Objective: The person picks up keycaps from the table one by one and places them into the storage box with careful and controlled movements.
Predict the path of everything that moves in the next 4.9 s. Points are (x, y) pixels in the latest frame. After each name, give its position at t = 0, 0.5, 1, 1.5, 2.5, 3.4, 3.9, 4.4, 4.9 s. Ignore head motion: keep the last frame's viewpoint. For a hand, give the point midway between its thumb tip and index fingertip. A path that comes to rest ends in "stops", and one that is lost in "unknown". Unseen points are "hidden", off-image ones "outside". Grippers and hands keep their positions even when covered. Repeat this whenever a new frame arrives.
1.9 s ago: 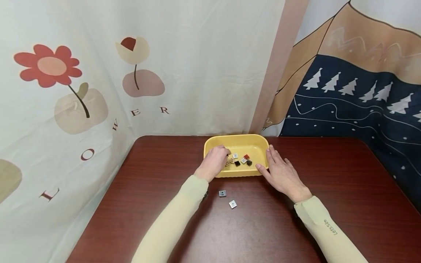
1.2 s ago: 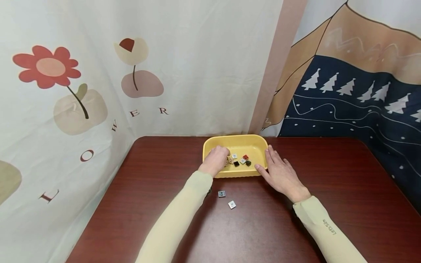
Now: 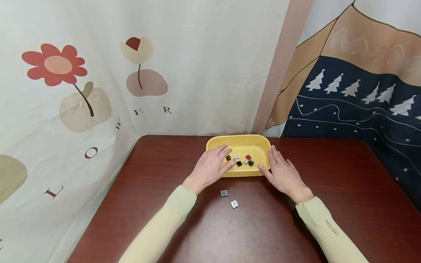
left hand: (227, 157) (228, 168) (228, 182) (229, 194) (222, 198) (217, 197) (218, 192) (221, 182) (223, 170)

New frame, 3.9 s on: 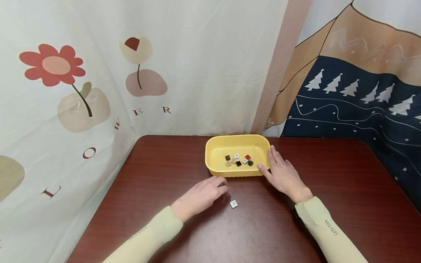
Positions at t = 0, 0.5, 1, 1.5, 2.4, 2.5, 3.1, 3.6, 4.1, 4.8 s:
left hand: (217, 192) (220, 182) (222, 170) (226, 162) (223, 157) (222, 158) (222, 157) (226, 158) (229, 169) (233, 192)

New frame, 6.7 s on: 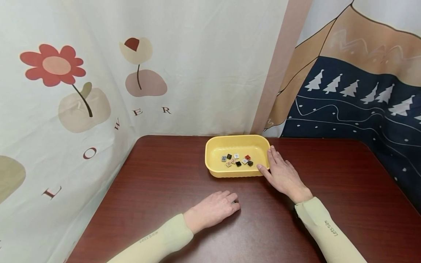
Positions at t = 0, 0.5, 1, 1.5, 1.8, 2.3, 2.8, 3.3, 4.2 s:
left hand: (228, 209) (226, 208) (224, 203) (223, 190) (222, 183) (220, 172) (220, 161) stops

